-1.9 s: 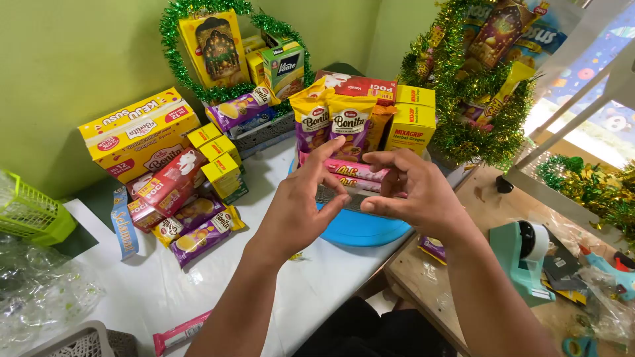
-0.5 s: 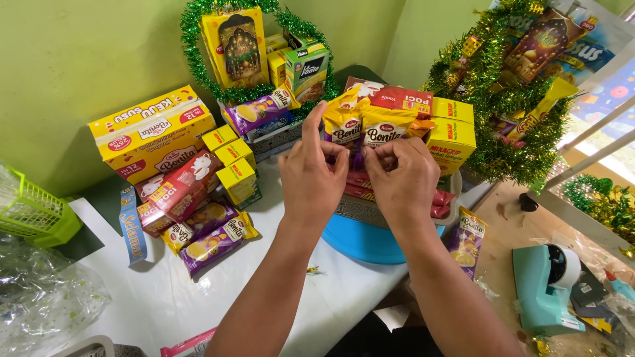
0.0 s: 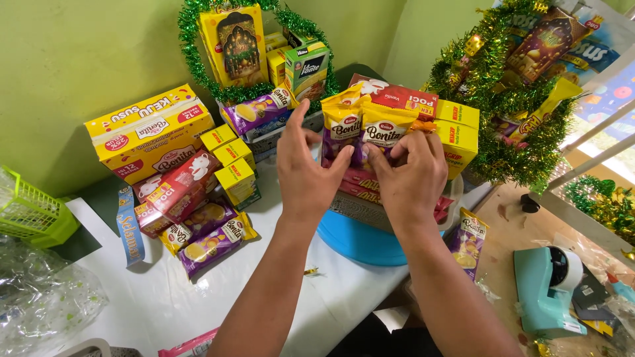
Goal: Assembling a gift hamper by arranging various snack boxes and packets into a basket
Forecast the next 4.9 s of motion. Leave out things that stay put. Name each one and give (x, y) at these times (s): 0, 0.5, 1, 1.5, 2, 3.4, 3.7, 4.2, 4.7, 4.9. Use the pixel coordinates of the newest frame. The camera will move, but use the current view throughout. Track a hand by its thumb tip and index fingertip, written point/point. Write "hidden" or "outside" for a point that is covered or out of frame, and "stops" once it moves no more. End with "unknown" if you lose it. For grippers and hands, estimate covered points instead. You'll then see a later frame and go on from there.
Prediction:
grey plastic basket filled with snacks: (372, 196) (372, 196) (372, 196) (372, 196) (372, 196) (391, 190) (388, 185) stops
round blue turntable: (369, 230) (369, 230) (369, 230) (369, 230) (369, 230) (372, 216) (375, 216) stops
left hand: (346, 147)/(306, 103) (358, 141)/(321, 99) (355, 142)/(326, 107) (348, 149)/(324, 110) (329, 163)/(308, 131) (319, 230)/(317, 209) (317, 229)/(310, 206) (315, 228)/(314, 207) (292, 216)/(313, 212) (293, 215)/(314, 220)
right hand: (372, 146)/(399, 156) (371, 142)/(414, 106) (365, 141)/(408, 106) (387, 152)/(436, 113) (504, 186)/(549, 168) (448, 223)/(441, 199) (413, 267)/(425, 238) (304, 296)/(319, 259) (283, 249)/(294, 221) (280, 238)/(290, 220)

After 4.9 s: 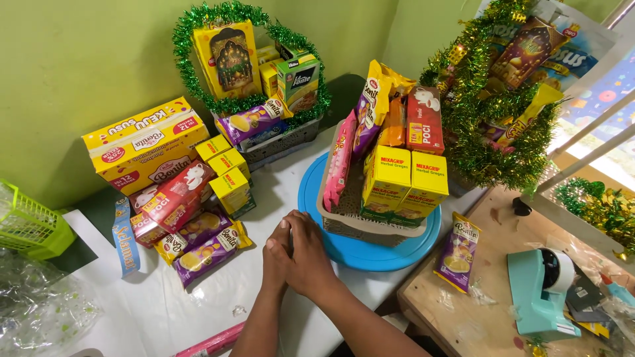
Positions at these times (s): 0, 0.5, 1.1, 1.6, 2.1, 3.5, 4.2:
left hand: (286, 219)/(307, 224) (290, 222)/(305, 229) (309, 231)/(306, 213) (315, 235)/(311, 214) stops
right hand: (272, 242)/(283, 225) (269, 234)/(280, 221) (348, 275)/(350, 261) (404, 250)/(411, 246) (403, 259)/(417, 239) (403, 265)/(413, 243) (408, 260)/(421, 235)

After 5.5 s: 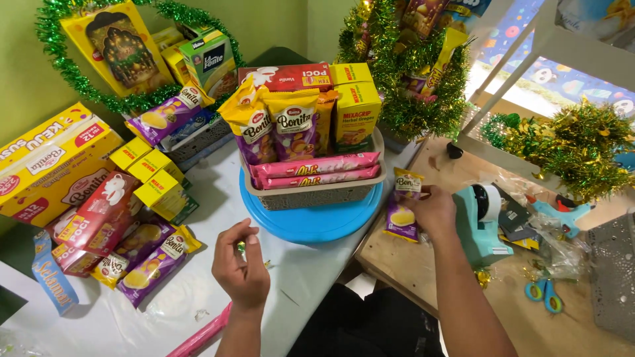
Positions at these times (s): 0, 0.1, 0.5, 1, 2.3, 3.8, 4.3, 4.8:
grey plastic basket filled with snacks: (313, 174) (313, 174) (313, 174) (313, 174) (313, 174) (319, 165) (320, 159) (318, 157)
purple and yellow Bonita packet: (404, 205) (414, 204) (407, 214) (387, 164) (329, 128) (314, 33) stops
left hand: (248, 237)/(248, 224) (271, 251)/(272, 240) (406, 257)/(396, 244) (362, 242)/(367, 238) (345, 249)/(350, 240) (274, 227)/(279, 219) (261, 208)/(249, 191) (259, 205)/(240, 188)
right hand: (401, 202)/(418, 193) (411, 198)/(420, 194) (393, 218)/(400, 190) (402, 136)/(400, 123) (333, 117)/(333, 84) (417, 163)/(412, 163) (401, 181)/(398, 170) (393, 183)/(389, 169)

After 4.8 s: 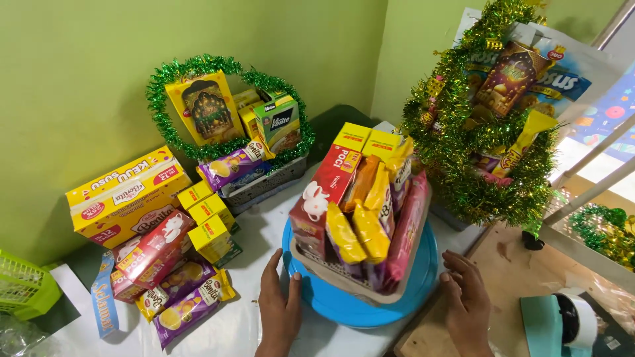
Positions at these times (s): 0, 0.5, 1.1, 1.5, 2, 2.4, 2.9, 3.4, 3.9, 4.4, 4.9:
grey plastic basket filled with snacks: (362, 233) (362, 249) (370, 240) (363, 230) (367, 236) (377, 238) (366, 239) (364, 246) (360, 245) stops
long pink wafer stick packet: (409, 223) (409, 223) (409, 223) (409, 223) (409, 223) (409, 223) (409, 223) (409, 223) (409, 223) (409, 223) (354, 243)
right hand: (447, 275)/(444, 257) (449, 273)/(447, 251) (434, 275)/(429, 267) (434, 281)/(436, 260) (442, 284)/(424, 285) (428, 282)/(434, 257) (429, 283)/(427, 265) (401, 311)/(396, 311) (394, 311)/(387, 313) (446, 266)/(446, 265) (407, 235)/(410, 236)

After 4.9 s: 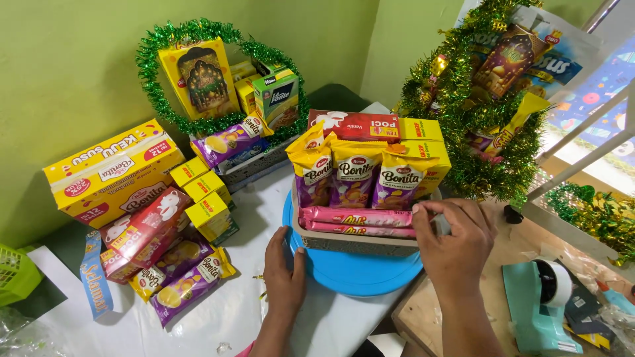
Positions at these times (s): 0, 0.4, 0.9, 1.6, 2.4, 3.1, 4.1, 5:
grey plastic basket filled with snacks: (362, 220) (362, 220) (362, 220) (365, 220) (375, 225) stops
long pink wafer stick packet: (360, 217) (357, 218) (355, 217) (379, 222) stops
strip of clear tape: hidden hidden hidden hidden hidden (575, 334) outside (519, 338)
left hand: (298, 249)/(284, 227) (298, 250)/(283, 228) (300, 249)/(284, 228) (301, 249)/(287, 227) (321, 306)/(311, 288) (562, 356)/(575, 323) (563, 355)/(592, 346) (510, 352)/(493, 299)
right hand: (421, 206)/(424, 207) (413, 203)/(423, 200) (401, 203)/(410, 206) (415, 285)/(424, 259) (633, 341)/(629, 327) (570, 327)/(575, 338) outside outside

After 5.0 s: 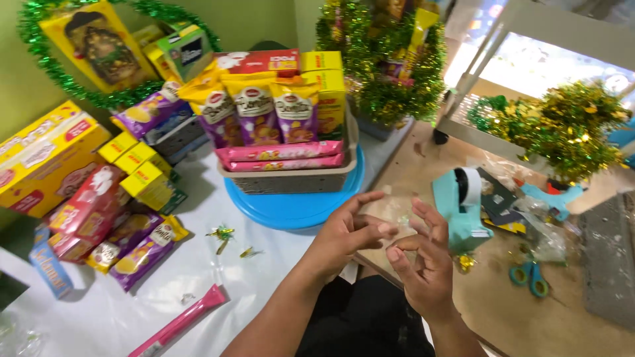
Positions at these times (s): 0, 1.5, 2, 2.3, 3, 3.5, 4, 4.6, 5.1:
strip of clear tape: (401, 218) (278, 169) (278, 169) (276, 168) hidden hidden hidden hidden hidden
left hand: (388, 228)/(387, 195) (276, 159)/(278, 150) (275, 150)/(269, 147) (267, 148)/(267, 145) (240, 196)/(234, 182) (240, 212)/(233, 190) stops
right hand: (393, 250)/(391, 253) (282, 179)/(281, 189) (281, 178)/(282, 187) (278, 176)/(280, 186) (288, 181)/(292, 196) (281, 179)/(287, 199) (283, 178)/(287, 194) (261, 192)/(273, 160) (264, 193)/(265, 164)

